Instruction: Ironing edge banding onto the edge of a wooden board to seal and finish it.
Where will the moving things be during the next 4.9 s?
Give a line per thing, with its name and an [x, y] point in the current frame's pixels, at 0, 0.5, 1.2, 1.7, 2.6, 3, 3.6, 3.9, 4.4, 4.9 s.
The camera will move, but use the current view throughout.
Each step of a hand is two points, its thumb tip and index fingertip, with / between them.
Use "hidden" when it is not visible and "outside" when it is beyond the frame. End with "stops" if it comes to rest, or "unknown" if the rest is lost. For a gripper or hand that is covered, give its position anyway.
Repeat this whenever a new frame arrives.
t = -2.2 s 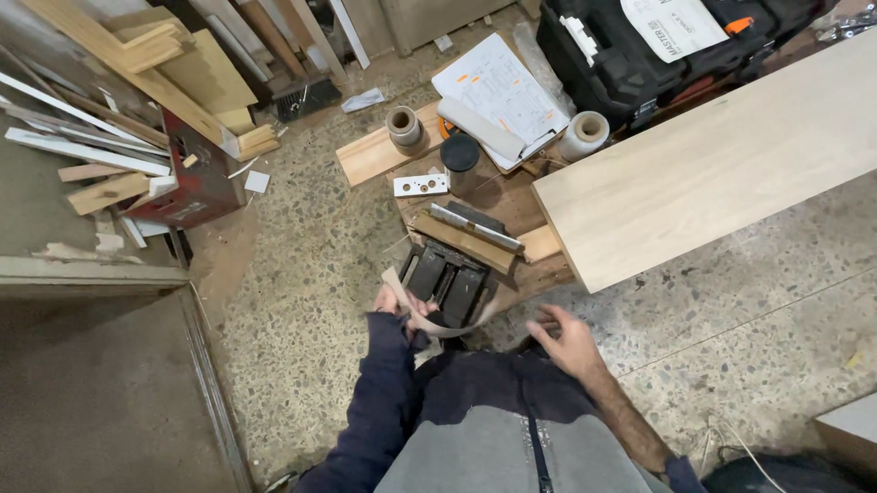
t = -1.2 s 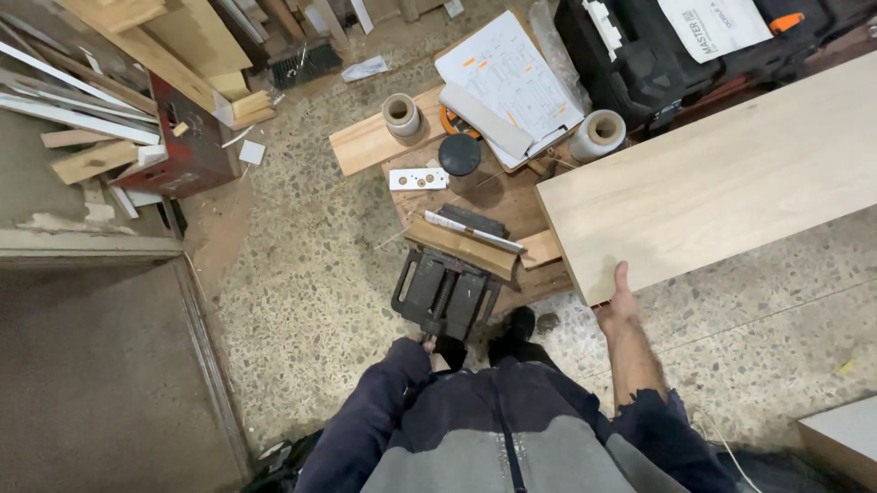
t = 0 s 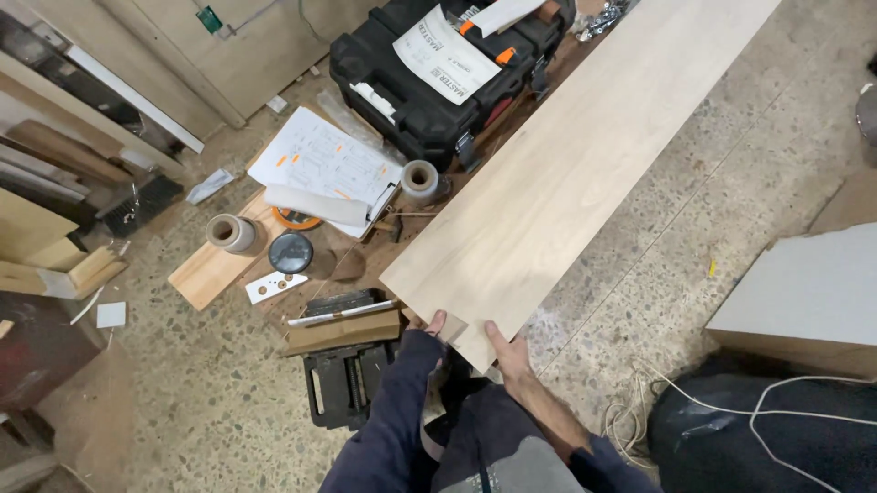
long light wooden board: [582, 171] [570, 189] [542, 212] [509, 231] [496, 236] [488, 234] [492, 232] [494, 230] [495, 188] [495, 188]
beige edge banding strip: [430, 442] [428, 464] [405, 451] outside outside outside outside outside outside outside
left hand: [442, 310]/[432, 311] [441, 332]/[429, 330] [420, 360]/[413, 353] [366, 386]/[365, 377] [332, 396]/[334, 390] [318, 401]/[324, 391] [327, 391]/[329, 394] [265, 392]/[282, 389] [191, 432]/[230, 424] [281, 431]/[313, 447]
right hand: [489, 325]/[489, 322] [491, 344]/[488, 337] [475, 372]/[473, 356] [416, 401]/[425, 379] [372, 416]/[392, 402] [360, 419]/[377, 402] [372, 414]/[379, 404] [400, 414]/[396, 407] [400, 421]/[395, 410] [442, 467]/[429, 440]

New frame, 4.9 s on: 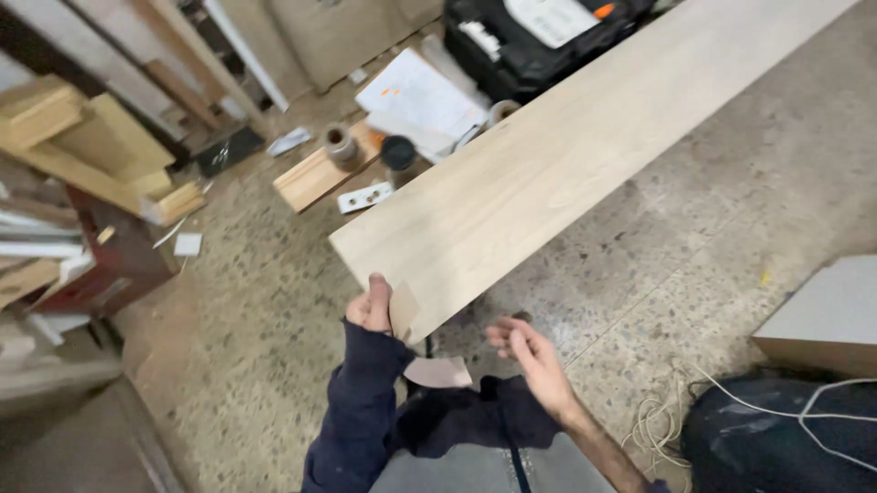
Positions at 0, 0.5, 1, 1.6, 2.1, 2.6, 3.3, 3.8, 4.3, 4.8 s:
beige edge banding strip: [428, 370] [726, 270] outside [715, 16] [711, 6] [711, 6] [711, 6] [711, 6] [711, 6] hidden
sandpaper sheet with white printed back: [551, 19] [551, 19] [551, 19] [551, 19] [551, 19] [551, 19] [551, 19] [551, 19] outside outside
black sanding block with folded white sandpaper: hidden outside outside outside outside [634, 27] [686, 85] outside outside outside
left hand: [376, 279]/[396, 307] [644, 206]/[661, 244] [831, 59]/[830, 40] [720, 70]/[711, 36] [728, 181]/[705, 182] [627, 111]/[591, 124] [658, 73]/[647, 71] [591, 0]/outside [570, 40]/[557, 35] [525, 18]/[520, 22]
right hand: [515, 332]/[497, 322] [710, 327]/[717, 312] [851, 117]/[854, 103] outside outside [648, 23]/[648, 13] [699, 95]/[684, 94] outside outside [633, 12]/outside

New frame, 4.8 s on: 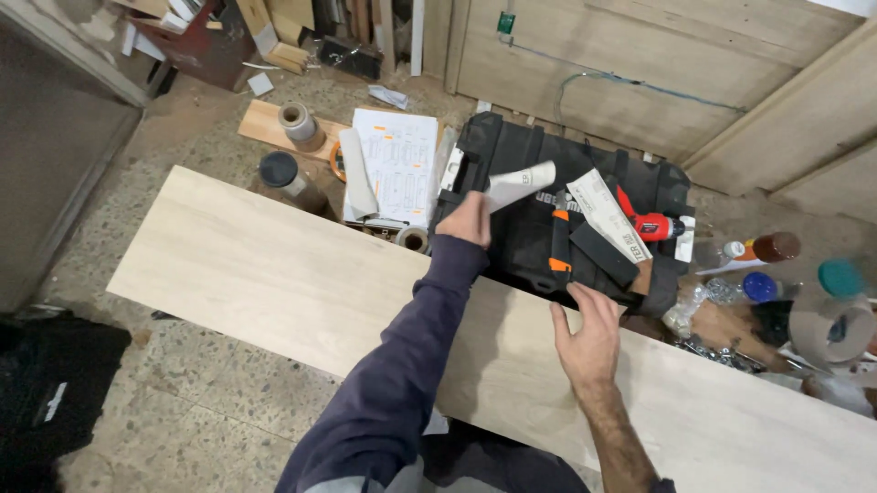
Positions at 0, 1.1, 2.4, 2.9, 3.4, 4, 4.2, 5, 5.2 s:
sandpaper sheet with white printed back: [518, 183] [15, 322] [240, 185] [194, 207] [178, 224] [157, 246] [149, 253] [107, 303] [143, 272]
left hand: [486, 205]/[483, 204] [23, 355]/outside [231, 191]/[238, 171] [222, 194]/[220, 168] [233, 190]/[234, 169] [238, 193]/[237, 169] [186, 264]/[176, 222] [143, 320]/[143, 275] [180, 279]/[175, 237]
right hand: [553, 306]/[572, 286] [95, 389]/[83, 338] [170, 301]/[159, 269] [186, 302]/[175, 263] [188, 300]/[171, 261] [180, 302]/[168, 259] stops

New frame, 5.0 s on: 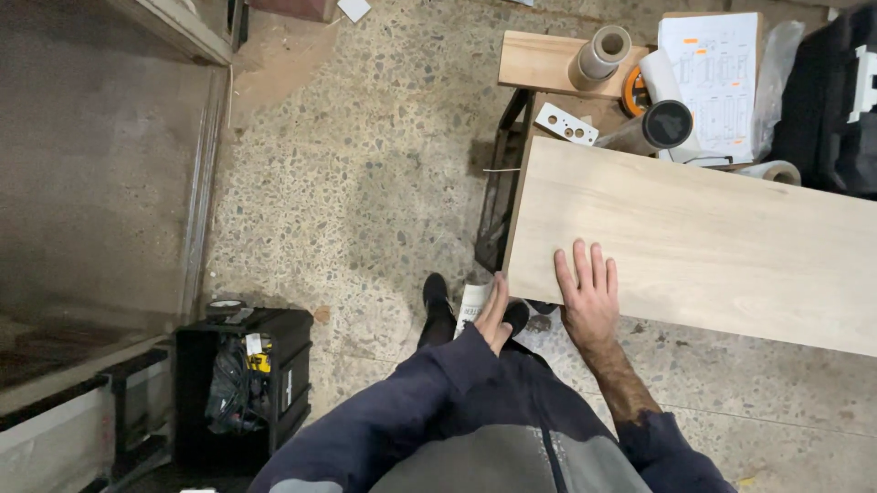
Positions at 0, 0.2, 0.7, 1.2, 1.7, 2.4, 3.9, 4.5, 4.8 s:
sandpaper sheet with white printed back: [473, 307] [479, 266] [491, 245] [510, 183] [507, 196] [517, 145] [417, 254] [408, 245] [408, 239]
left hand: [506, 316]/[499, 270] [522, 266]/[512, 222] [519, 249]/[514, 216] [519, 180]/[526, 164] [514, 190]/[530, 192] [517, 150]/[532, 164] [403, 282]/[400, 243] [382, 264]/[385, 226] [388, 258]/[388, 219]
right hand: [576, 289]/[559, 250] [576, 288]/[559, 251] [581, 293]/[562, 250] [576, 288]/[559, 251] [575, 288]/[559, 250] [580, 293]/[560, 255] [533, 313]/[558, 259] [536, 307]/[569, 270] [530, 326]/[531, 298]

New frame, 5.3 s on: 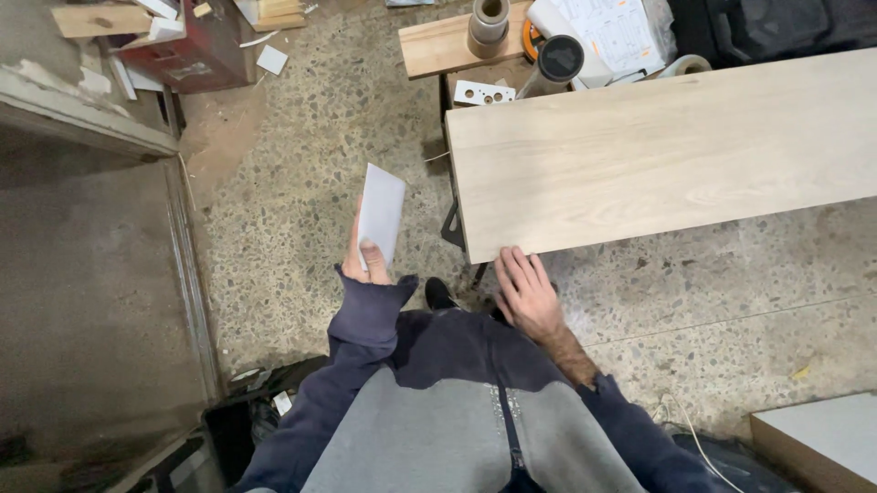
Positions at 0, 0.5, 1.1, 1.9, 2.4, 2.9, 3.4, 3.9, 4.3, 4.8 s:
sandpaper sheet with white printed back: [380, 216] [500, 167] [595, 142] [770, 89] [768, 93] outside outside hidden hidden hidden
black sanding block with folded white sandpaper: hidden hidden hidden outside outside outside [841, 97] [679, 322] [638, 428] [568, 345]
left hand: [381, 242]/[363, 205] [518, 203]/[533, 169] [628, 172]/[638, 142] [744, 182]/[751, 130] [702, 123]/[671, 110] outside [800, 158]/[799, 108] [615, 380]/[625, 319] [487, 271]/[514, 251] [470, 249]/[492, 213]
right hand: [497, 297]/[498, 258] [499, 299]/[501, 274] [526, 298]/[527, 264] outside outside outside [825, 164]/[821, 131] [671, 344]/[669, 317] [636, 447]/[635, 423] [548, 359]/[585, 353]

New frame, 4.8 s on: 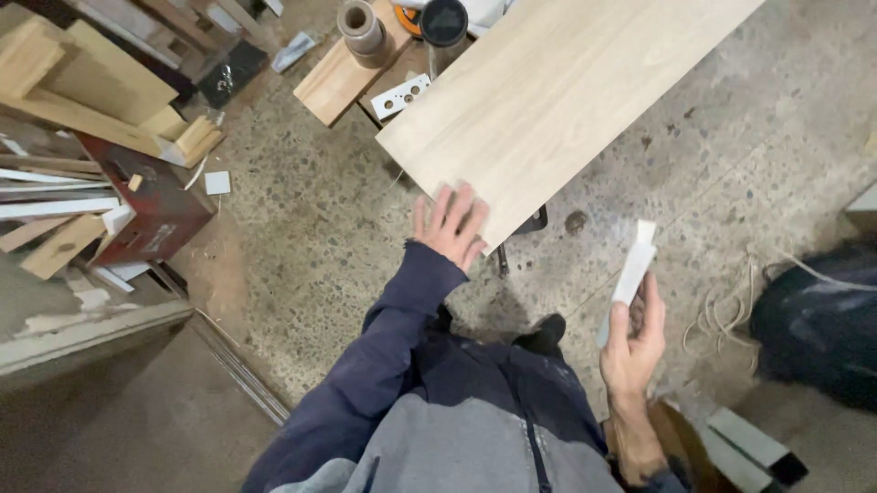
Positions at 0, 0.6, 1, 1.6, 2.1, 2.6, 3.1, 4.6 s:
black sanding block with folded white sandpaper: [630, 278] [588, 299] [547, 205] [479, 209] [431, 232] [468, 225] [541, 195] [482, 216]
left hand: [484, 244]/[482, 201] [479, 255]/[487, 243] [420, 196]/[408, 193] [425, 194]/[427, 201] [422, 180]/[430, 193] stops
right hand: [621, 301]/[651, 274] [572, 316]/[611, 300] [549, 236]/[566, 218] [486, 235]/[489, 234] [446, 250]/[444, 244] [478, 239]/[474, 226] [545, 226]/[550, 221] [494, 241]/[498, 245]

